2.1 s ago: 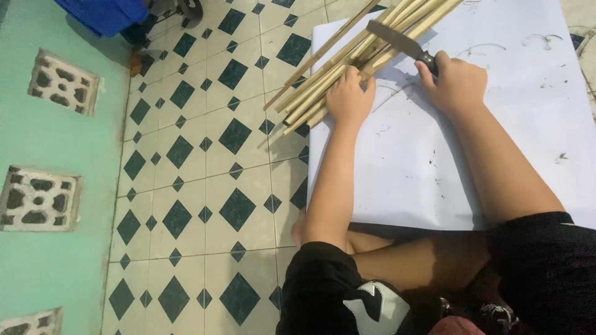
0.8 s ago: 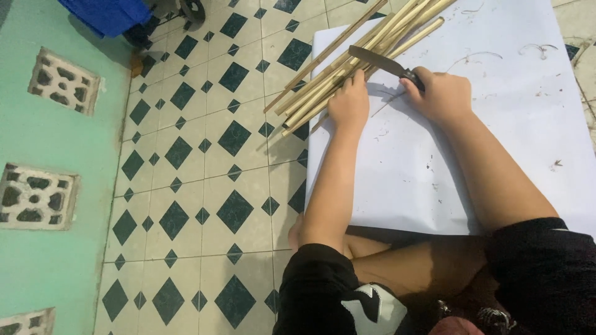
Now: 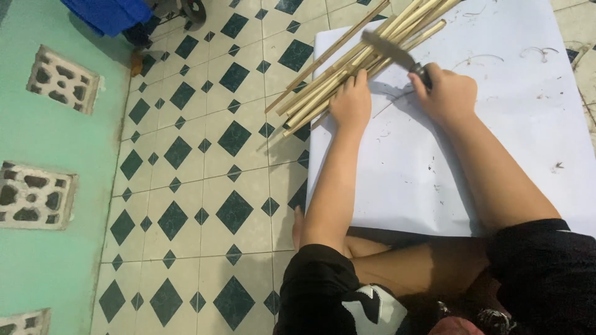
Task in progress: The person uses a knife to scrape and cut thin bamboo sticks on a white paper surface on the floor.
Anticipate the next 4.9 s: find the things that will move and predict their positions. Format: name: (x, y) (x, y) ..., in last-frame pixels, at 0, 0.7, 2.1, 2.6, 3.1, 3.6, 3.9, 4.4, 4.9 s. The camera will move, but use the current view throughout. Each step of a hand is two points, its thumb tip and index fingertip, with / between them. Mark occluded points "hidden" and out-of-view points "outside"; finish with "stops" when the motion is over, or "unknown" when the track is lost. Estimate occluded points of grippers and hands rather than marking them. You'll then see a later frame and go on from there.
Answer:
black-handled knife: (400, 57) (412, 45) (409, 44) (429, 36) (406, 53) (398, 55) (396, 60) (416, 41) (393, 65)
left hand: (361, 83)/(359, 72) (363, 83)/(359, 71) (367, 82)/(360, 77) (368, 78)/(359, 70) (372, 78)/(361, 75) (373, 78)/(359, 73) (372, 78)/(358, 73) (378, 77)/(361, 80) (372, 79)/(358, 74)
right hand: (414, 74)/(429, 78) (433, 76)/(435, 61) (430, 80)/(433, 59) (435, 65)/(443, 64) (425, 78)/(431, 73) (416, 69)/(428, 70) (414, 75)/(426, 74) (423, 67)/(438, 71) (409, 78)/(424, 78)

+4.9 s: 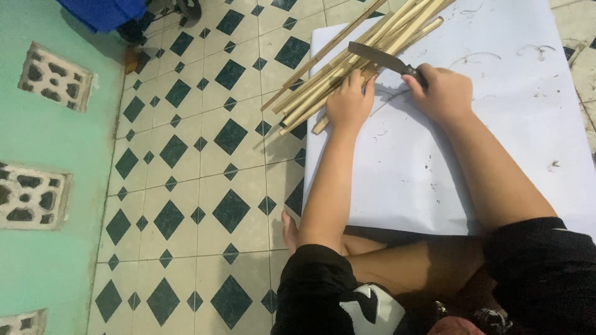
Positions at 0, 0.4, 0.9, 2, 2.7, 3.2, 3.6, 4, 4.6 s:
black-handled knife: (390, 62) (399, 52) (389, 64) (386, 66) (407, 47) (398, 54) (399, 55) (419, 38) (426, 28)
flat bamboo strip: (382, 61) (380, 62) (382, 62) (380, 59) (384, 57) (390, 59) (389, 60) (389, 57) (395, 57)
right hand: (407, 75)/(423, 75) (414, 69)/(429, 72) (407, 80)/(420, 78) (405, 78)/(415, 76) (420, 63)/(439, 69) (413, 74)/(432, 79) (414, 71)/(433, 76) (435, 56)/(451, 66) (440, 52)/(458, 60)

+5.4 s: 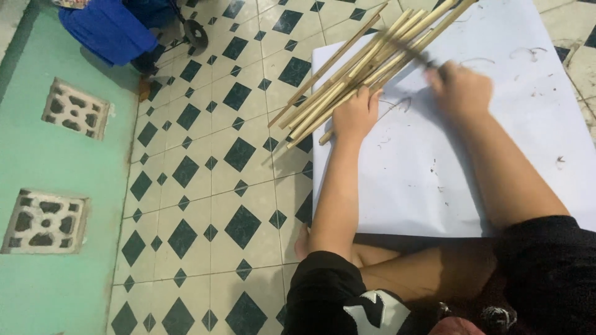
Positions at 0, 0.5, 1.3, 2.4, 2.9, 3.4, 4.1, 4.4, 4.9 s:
black-handled knife: (415, 55) (435, 38) (409, 64) (391, 78) (425, 43) (391, 76) (458, 39) (429, 44) (437, 50)
flat bamboo strip: (397, 69) (393, 72) (389, 71) (386, 73) (384, 70) (390, 69) (389, 70) (395, 72) (381, 73)
left hand: (377, 92)/(364, 92) (375, 92)/(361, 86) (374, 93)/(360, 102) (375, 91)/(360, 104) (369, 86)/(354, 95) (372, 89)/(356, 97) (371, 90)/(356, 95) (374, 94)/(360, 97) (360, 100)/(354, 87)
right hand: (426, 73)/(446, 78) (448, 59)/(466, 69) (425, 78)/(444, 78) (413, 87)/(428, 86) (436, 62)/(451, 72) (407, 88)/(425, 88) (449, 56)/(454, 64) (417, 82)/(436, 67) (438, 73)/(441, 67)

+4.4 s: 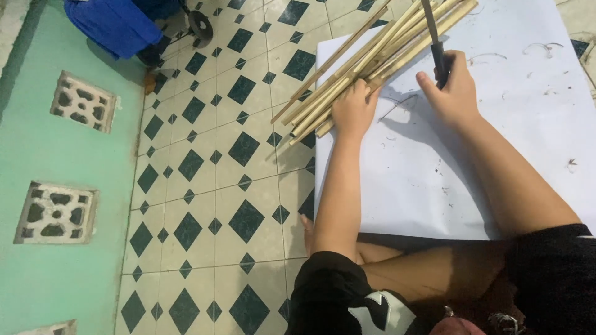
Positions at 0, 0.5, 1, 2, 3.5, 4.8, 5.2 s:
black-handled knife: (434, 35) (442, 42) (410, 52) (402, 87) (404, 67) (419, 54) (392, 81)
flat bamboo strip: (399, 65) (384, 66) (393, 69) (397, 70) (384, 69) (391, 73) (388, 74)
left hand: (376, 89)/(362, 92) (363, 95)/(356, 82) (367, 98)/(361, 93) (384, 87)/(381, 89) (372, 89)/(374, 101) (383, 95)/(380, 102) (380, 96)/(377, 101)
right hand: (421, 76)/(441, 60) (443, 66)/(447, 60) (428, 80)/(442, 84) (429, 85)/(435, 81) (435, 85)/(437, 84) (433, 69)/(450, 69) (410, 92)/(425, 90)

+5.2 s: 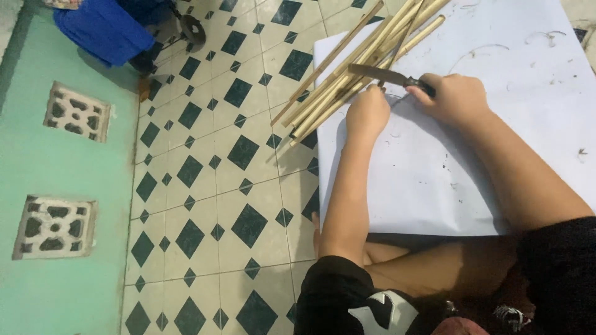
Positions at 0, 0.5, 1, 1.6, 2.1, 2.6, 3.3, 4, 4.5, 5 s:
black-handled knife: (393, 78) (412, 64) (390, 87) (393, 84) (407, 72) (402, 73) (403, 82) (438, 46) (392, 67) (410, 43)
flat bamboo strip: (388, 71) (394, 77) (399, 79) (395, 77) (392, 80) (392, 83) (393, 83) (394, 81) (391, 62) (399, 50)
left hand: (381, 95)/(378, 100) (383, 97)/(378, 105) (383, 94)/(382, 108) (386, 96)/(380, 106) (386, 94)/(379, 108) (387, 95)/(380, 107) (388, 94)/(382, 106) (387, 96)/(380, 108) (385, 82)/(368, 83) (382, 77)/(370, 78)
right hand: (412, 89)/(428, 86) (428, 76)/(441, 74) (415, 98)/(420, 95) (411, 96)/(430, 99) (423, 85)/(441, 91) (418, 86)/(435, 90) (421, 95)/(443, 98) (450, 62)/(473, 67) (417, 81)/(431, 68) (428, 68)/(436, 52)

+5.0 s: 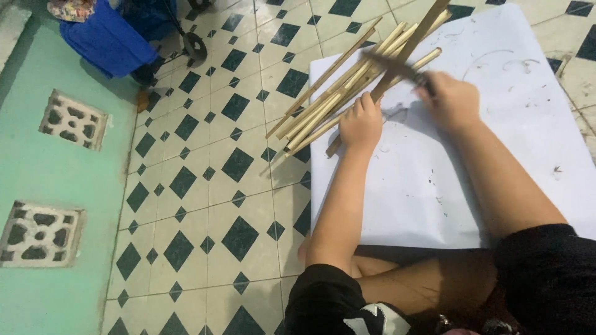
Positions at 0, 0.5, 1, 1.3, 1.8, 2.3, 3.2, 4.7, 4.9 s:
black-handled knife: (401, 68) (430, 57) (416, 71) (421, 67) (403, 86) (398, 89) (407, 77) (427, 46) (426, 47)
flat bamboo strip: (391, 73) (408, 69) (403, 73) (402, 75) (404, 75) (406, 75) (402, 76) (392, 81) (391, 81)
left hand: (376, 98)/(365, 98) (382, 100)/(372, 93) (381, 101)/(369, 92) (381, 103)/(371, 92) (385, 99)/(374, 99) (385, 102)/(373, 100) (383, 100)/(372, 91) (389, 99)/(368, 101) (384, 96)/(371, 88)
right hand: (418, 90)/(425, 77) (436, 82)/(445, 81) (437, 79)/(440, 83) (442, 84)/(442, 77) (436, 78)/(443, 85) (423, 94)/(429, 83) (434, 83)/(439, 78) (435, 72)/(441, 77) (434, 74)/(440, 66)

